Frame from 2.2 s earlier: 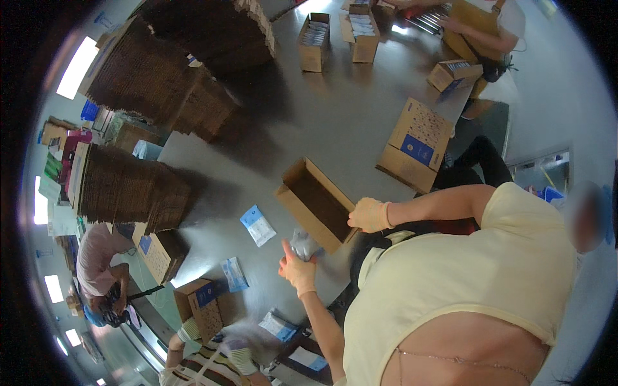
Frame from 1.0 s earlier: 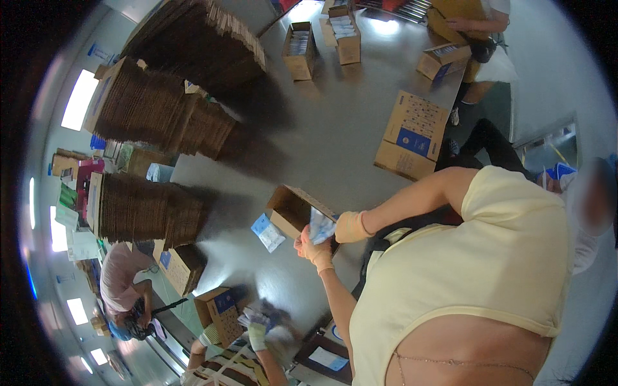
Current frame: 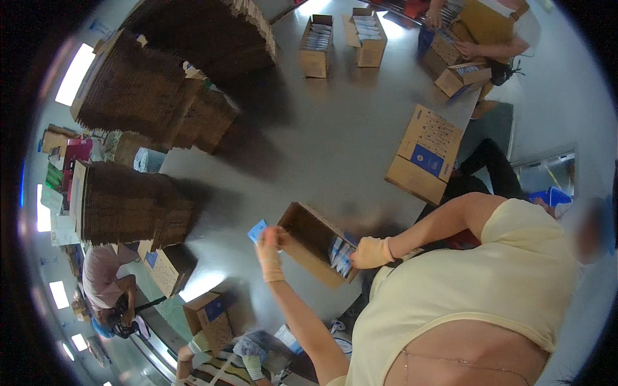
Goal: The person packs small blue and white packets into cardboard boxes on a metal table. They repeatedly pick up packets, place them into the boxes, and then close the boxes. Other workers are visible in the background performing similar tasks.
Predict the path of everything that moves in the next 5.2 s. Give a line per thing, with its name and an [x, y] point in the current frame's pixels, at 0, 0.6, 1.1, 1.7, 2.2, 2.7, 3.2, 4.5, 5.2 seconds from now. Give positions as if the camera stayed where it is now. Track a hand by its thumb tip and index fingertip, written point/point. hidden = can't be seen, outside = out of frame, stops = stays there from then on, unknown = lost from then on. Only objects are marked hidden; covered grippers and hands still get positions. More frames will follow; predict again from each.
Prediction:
brown cardboard box with blue label: [317, 243] [310, 249] [315, 238] [312, 238] [310, 235] [310, 238] [310, 240] [310, 239] [304, 253]
blue and white packet: [261, 234] [294, 270] [366, 295] [348, 321] [348, 318] [350, 317] [352, 320] [293, 345] hidden
bunch of blue and white packets: hidden hidden hidden hidden hidden hidden hidden [293, 330] [309, 286]
left hand: [276, 230]/[281, 229] [306, 272]/[298, 271] [374, 300]/[366, 299] [352, 320]/[344, 325] [353, 318]/[346, 322] [355, 319]/[349, 323] [357, 321]/[350, 324] [301, 343]/[292, 344] [318, 284]/[305, 283]
right hand: [363, 264]/[361, 260] [361, 258]/[360, 255] [361, 246]/[358, 245] [359, 246]/[354, 243] [357, 244]/[354, 241] [357, 247]/[354, 243] [356, 250]/[353, 244] [360, 249]/[356, 245] [353, 253]/[349, 252]

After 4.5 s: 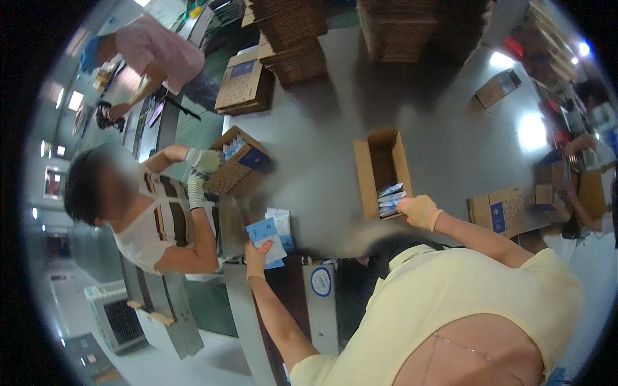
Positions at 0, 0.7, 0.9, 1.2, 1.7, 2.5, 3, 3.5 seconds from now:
brown cardboard box with blue label: [382, 174] [364, 179] [362, 175] [357, 172] [360, 178] [370, 177] [369, 175] [360, 179]
bunch of blue and white packets: [279, 228] [339, 206] [318, 174] [371, 172] [376, 180] stops
bunch of blue and white packets: hidden hidden hidden hidden hidden [281, 225] [277, 229] [330, 198]
left hand: [273, 243]/[262, 238] [343, 213]/[336, 201] [334, 193]/[320, 180] [372, 189]/[357, 162] [379, 184]/[367, 143] [338, 230]/[331, 216] [268, 243]/[261, 246] [326, 212]/[317, 201]
right hand: [406, 217]/[406, 212] [399, 214]/[397, 212] [396, 214]/[393, 211] [392, 214]/[390, 213] [389, 216]/[387, 213] [398, 210]/[395, 209] [396, 211]/[394, 210] [394, 216]/[391, 213]

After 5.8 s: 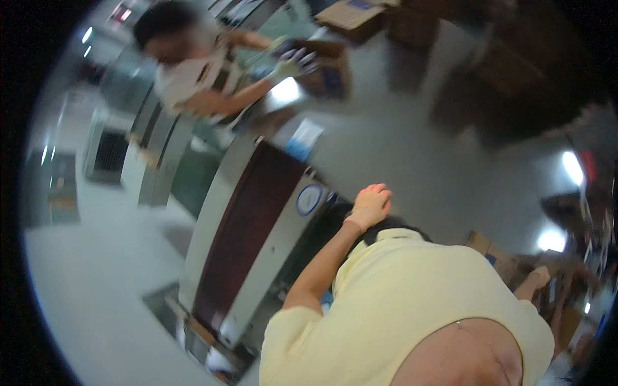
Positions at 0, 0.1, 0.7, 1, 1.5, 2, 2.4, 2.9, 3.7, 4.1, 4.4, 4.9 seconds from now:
brown cardboard box with blue label: [490, 262] [490, 262] [488, 257] [485, 252] [485, 252] [483, 252] [482, 253] [481, 253] [479, 259] [482, 193] [421, 156] [416, 170]
left hand: [385, 202]/[386, 196] [391, 201]/[393, 193] [430, 206]/[434, 203] [404, 202]/[408, 199] [376, 212]/[378, 208] [331, 248]/[330, 245] [334, 245]/[335, 243] [429, 179]/[425, 176] [473, 241]/[478, 225] [465, 185]/[460, 197] [384, 172]/[383, 175] [404, 166]/[403, 157]
right hand: [538, 270]/[537, 272] [510, 298]/[510, 300] [463, 266]/[453, 279] [453, 263]/[446, 268] [466, 261]/[460, 268] [473, 198]/[486, 189] [449, 163]/[455, 149] [475, 263]/[477, 269] [455, 267]/[451, 274] [494, 234]/[501, 237] [428, 198]/[431, 185] [432, 192]/[432, 176]

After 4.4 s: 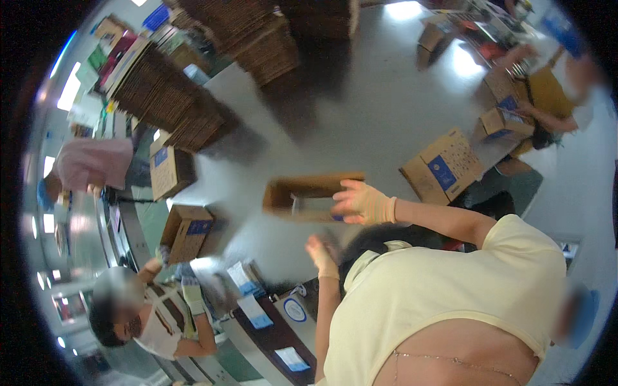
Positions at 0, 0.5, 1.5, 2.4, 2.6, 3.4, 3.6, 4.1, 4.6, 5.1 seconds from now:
brown cardboard box with blue label: [315, 196] [325, 206] [309, 202] [303, 205] [306, 205] [307, 199] [311, 191] [308, 198] [307, 200] [302, 206]
left hand: [313, 230]/[317, 229] [314, 218]/[307, 213] [302, 218]/[302, 223] [304, 219]/[287, 215] [303, 248]/[289, 245] [316, 293]/[304, 297] [314, 287]/[302, 294] [315, 289]/[303, 295] [315, 290]/[304, 298] [316, 299]/[305, 311]
right hand: [353, 215]/[344, 204] [351, 208]/[337, 198] [351, 235]/[350, 229] [344, 235]/[339, 231] [345, 233]/[342, 230] [341, 226]/[338, 221] [345, 216]/[341, 212] [340, 223]/[338, 218] [340, 233]/[337, 227] [337, 240]/[339, 233]

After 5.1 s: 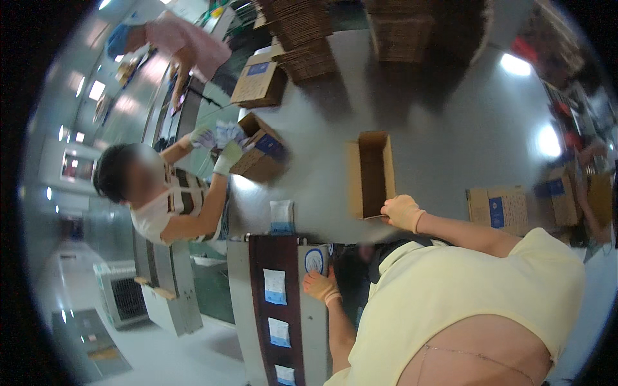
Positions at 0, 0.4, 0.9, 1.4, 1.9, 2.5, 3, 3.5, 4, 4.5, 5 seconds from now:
brown cardboard box with blue label: [372, 175] [369, 171] [371, 172] [373, 171] [372, 172] [371, 174] [370, 173] [371, 175] [370, 178] [366, 179] [350, 176]
bunch of blue and white packets: hidden hidden hidden hidden hidden hidden hidden [281, 344] [254, 243] [308, 204] [318, 197]
left hand: [331, 265]/[315, 270] [329, 264]/[312, 269] [330, 265]/[314, 271] [331, 264]/[315, 269] [332, 264]/[313, 268] [330, 265]/[316, 267] [307, 316]/[303, 311] [286, 351]/[271, 343] [250, 250]/[249, 253] [308, 215]/[299, 199] [330, 205]/[323, 192]

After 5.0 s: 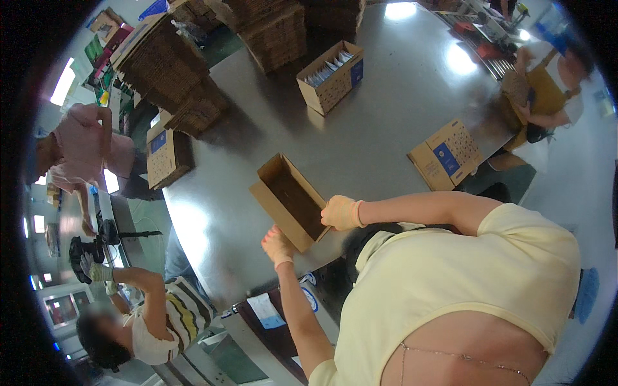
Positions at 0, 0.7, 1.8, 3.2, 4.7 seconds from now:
brown cardboard box with blue label: [291, 202] [292, 188] [302, 195] [292, 196] [296, 189]
bunch of blue and white packets: [273, 234] [307, 197] [320, 217] [315, 214] [315, 214]
bunch of blue and white packets: hidden [254, 264] [254, 264] [242, 215] [304, 194]
left hand: [288, 236]/[275, 227] [308, 210]/[288, 203] [309, 231]/[304, 221] [260, 218]/[245, 209] [304, 358]/[293, 359]

